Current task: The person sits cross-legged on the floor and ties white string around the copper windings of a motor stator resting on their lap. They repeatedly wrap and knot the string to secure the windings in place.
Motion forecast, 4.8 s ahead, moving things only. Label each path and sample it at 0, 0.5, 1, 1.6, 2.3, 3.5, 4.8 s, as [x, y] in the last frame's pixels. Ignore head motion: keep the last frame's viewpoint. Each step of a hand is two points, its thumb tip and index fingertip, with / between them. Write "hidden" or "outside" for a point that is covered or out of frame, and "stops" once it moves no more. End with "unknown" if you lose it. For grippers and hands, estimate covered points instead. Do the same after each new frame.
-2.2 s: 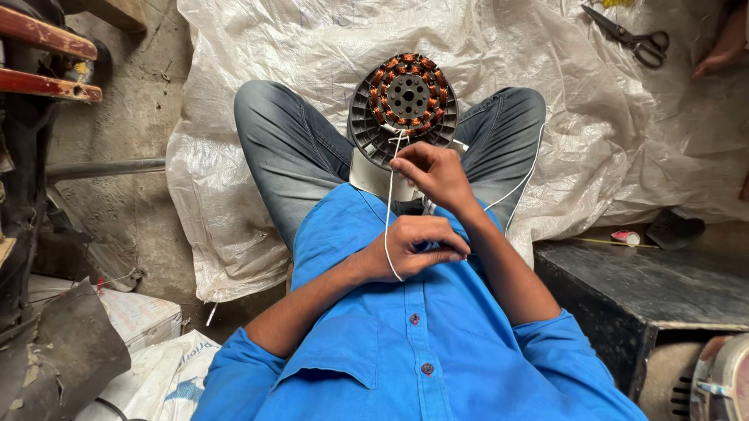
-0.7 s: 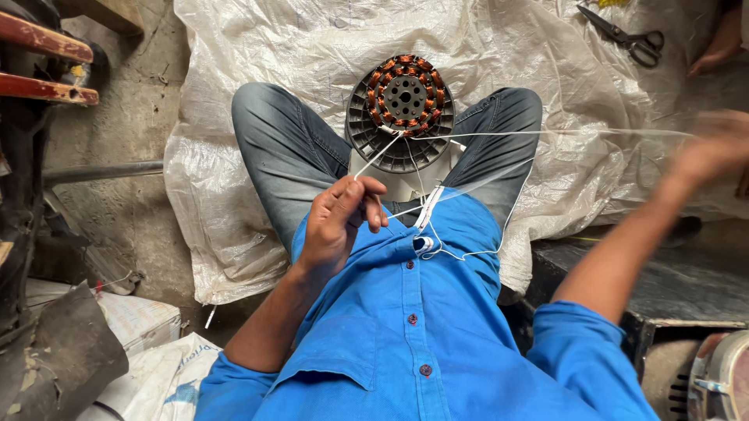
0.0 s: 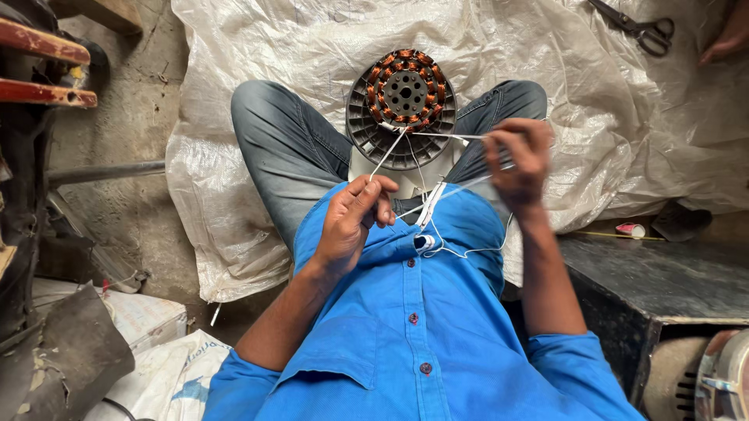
white string: [451, 138] [500, 138] [409, 173] [489, 169] [396, 146] stops
left hand: [374, 186]/[396, 192] [342, 178]/[367, 173] [339, 174]/[368, 179] [363, 169]/[385, 169] [375, 179]/[399, 184] [378, 183]/[404, 192] [370, 169]/[398, 164]
right hand: [490, 140]/[495, 139] outside/[745, 144] [426, 144]/[434, 130] [632, 224]/[641, 201] [418, 150]/[427, 143] [423, 145]/[431, 138] [492, 166]/[510, 148]

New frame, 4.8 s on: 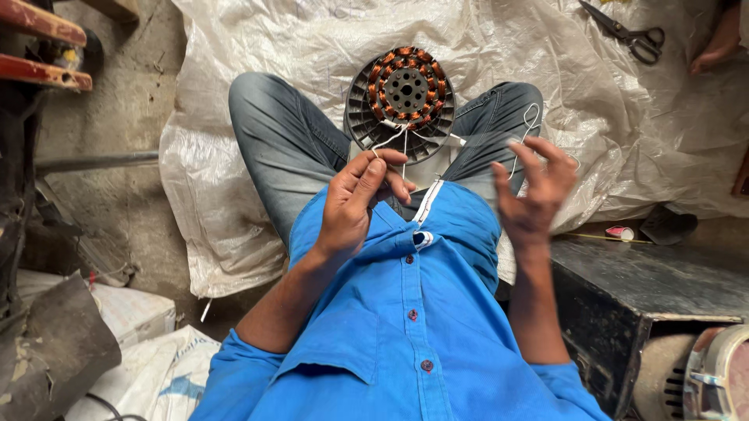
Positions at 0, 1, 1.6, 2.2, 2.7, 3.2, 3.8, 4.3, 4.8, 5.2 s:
white string: [404, 146] [414, 118] [411, 116] [411, 105] [414, 93] [410, 89] [418, 102] [434, 116] [438, 186] [444, 159]
left hand: [376, 163]/[404, 160] outside [401, 137]/[400, 121] [402, 134]/[400, 122] [402, 136]/[402, 121] [401, 133]/[400, 122] [402, 134]/[406, 118] stops
right hand: [494, 167]/[513, 149] [417, 156]/[416, 147] [414, 143]/[412, 134] [406, 104]/[411, 102] [412, 99]/[418, 97] [409, 102]/[411, 100] [440, 111]/[442, 91] [437, 132]/[452, 127] [452, 261]/[452, 254] [466, 175]/[486, 169]

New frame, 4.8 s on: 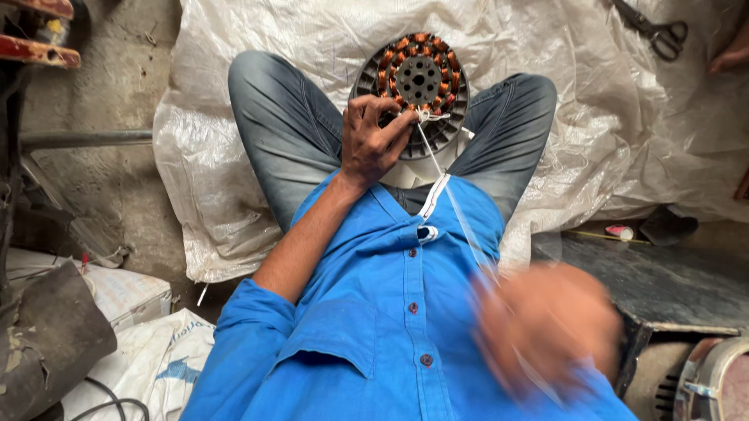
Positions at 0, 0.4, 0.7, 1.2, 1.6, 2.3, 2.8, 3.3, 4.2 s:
white string: [445, 187] [451, 159] [434, 120] [420, 196] [423, 201] [424, 200] [426, 198] [420, 184] [440, 192]
left hand: [408, 129]/[413, 114] [410, 129]/[415, 114] [412, 130]/[414, 112] [408, 128]/[412, 111] [410, 128]/[412, 112] [413, 130]/[417, 117] [411, 125]/[408, 116] [411, 124]/[411, 113] [424, 193]/[431, 178]
right hand: [458, 267]/[459, 259] [475, 178]/[497, 172] [422, 139]/[431, 129] [439, 299]/[436, 283] [420, 143]/[433, 134] [417, 159]/[416, 150] [432, 170]/[426, 173] [418, 180]/[412, 180] [543, 150]/[545, 147]

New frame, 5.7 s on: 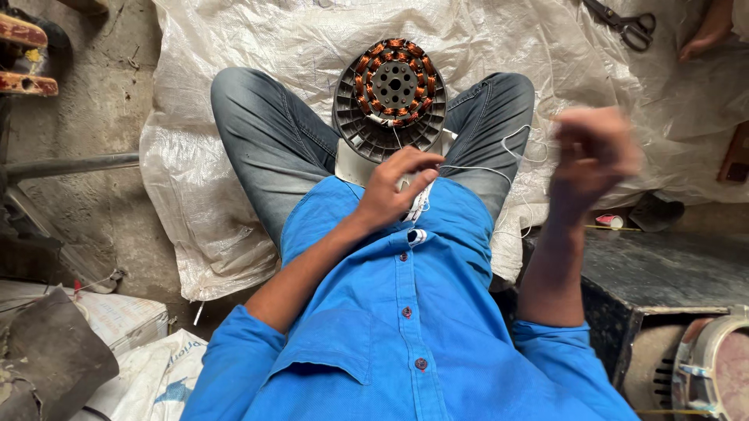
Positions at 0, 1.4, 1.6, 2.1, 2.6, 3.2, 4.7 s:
white string: [468, 170] [489, 163] [488, 161] [483, 157] [485, 155] [418, 173] [388, 173]
left hand: [435, 177]/[440, 160] [407, 135]/[397, 138] [401, 136]/[396, 132] [388, 136]/[384, 133] [392, 133]/[400, 122] [402, 164]/[399, 154] [361, 177]/[382, 160]
right hand: [561, 112]/[564, 115] [416, 106]/[419, 103] [412, 104]/[414, 102] [408, 93]/[409, 92] [404, 96]/[408, 91] [408, 116]/[410, 108] [411, 133]/[409, 129]

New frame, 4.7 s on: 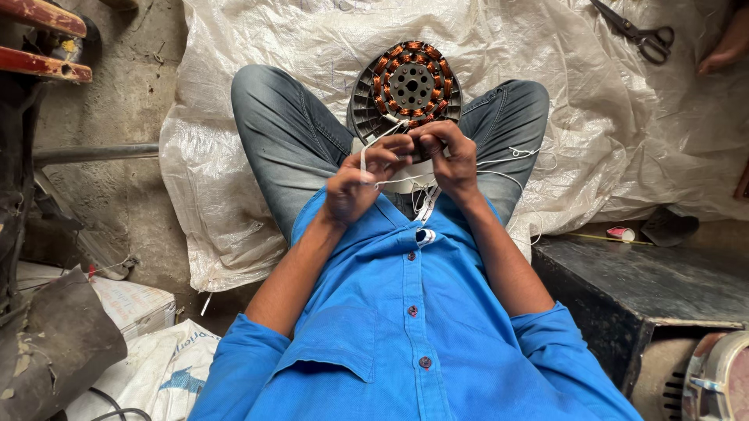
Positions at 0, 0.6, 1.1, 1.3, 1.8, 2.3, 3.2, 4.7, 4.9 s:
white string: [398, 175] [419, 143] [449, 149] [470, 139] [424, 157] [433, 159] [440, 161] [452, 138] [431, 134]
left hand: [371, 179]/[392, 163] [410, 146]/[409, 117] [384, 150]/[394, 153] [368, 138]/[382, 142] [387, 149]/[404, 154] [389, 151]/[406, 155] [372, 149]/[394, 156] [385, 158]/[402, 167] [386, 159]/[408, 169]
right hand: [421, 136]/[419, 132] [442, 121]/[439, 126] [591, 117]/[578, 111] [705, 125]/[693, 118] [441, 149]/[461, 126] [453, 163]/[455, 152] [518, 124]/[523, 105] [629, 129]/[644, 126] [457, 152]/[470, 128]

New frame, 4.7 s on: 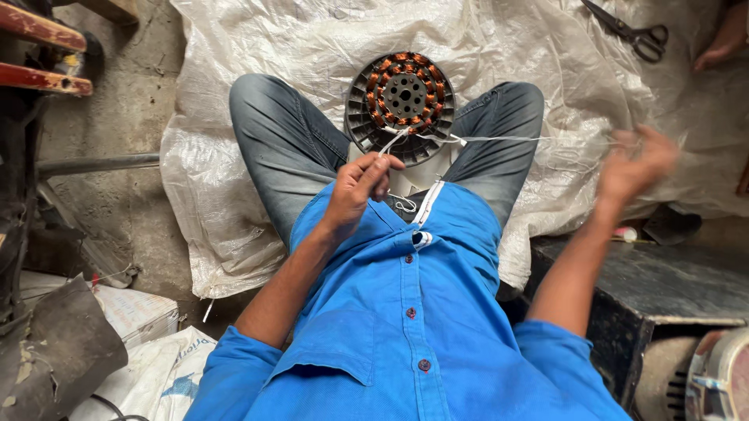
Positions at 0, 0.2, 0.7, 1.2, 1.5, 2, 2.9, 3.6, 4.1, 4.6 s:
white string: [451, 140] [429, 136] [412, 173] [502, 158] [446, 149] [450, 167] [476, 138] [430, 129] [421, 119] [427, 114]
left hand: [383, 161]/[400, 169] [384, 162]/[406, 172] [377, 118]/[395, 130] [376, 147]/[394, 155] [393, 169]/[410, 175] [383, 156]/[402, 162] [390, 125]/[412, 131] [404, 147]/[402, 128] [408, 139]/[407, 127] [407, 141]/[405, 130]
right hand: [628, 129]/[643, 127] [456, 155]/[468, 130] [430, 220]/[422, 210] [728, 181]/[716, 186] [472, 153]/[493, 134] [524, 227]/[517, 224] [418, 158]/[416, 148] [417, 156]/[422, 150] [420, 145]/[424, 143] [414, 117]/[418, 114]

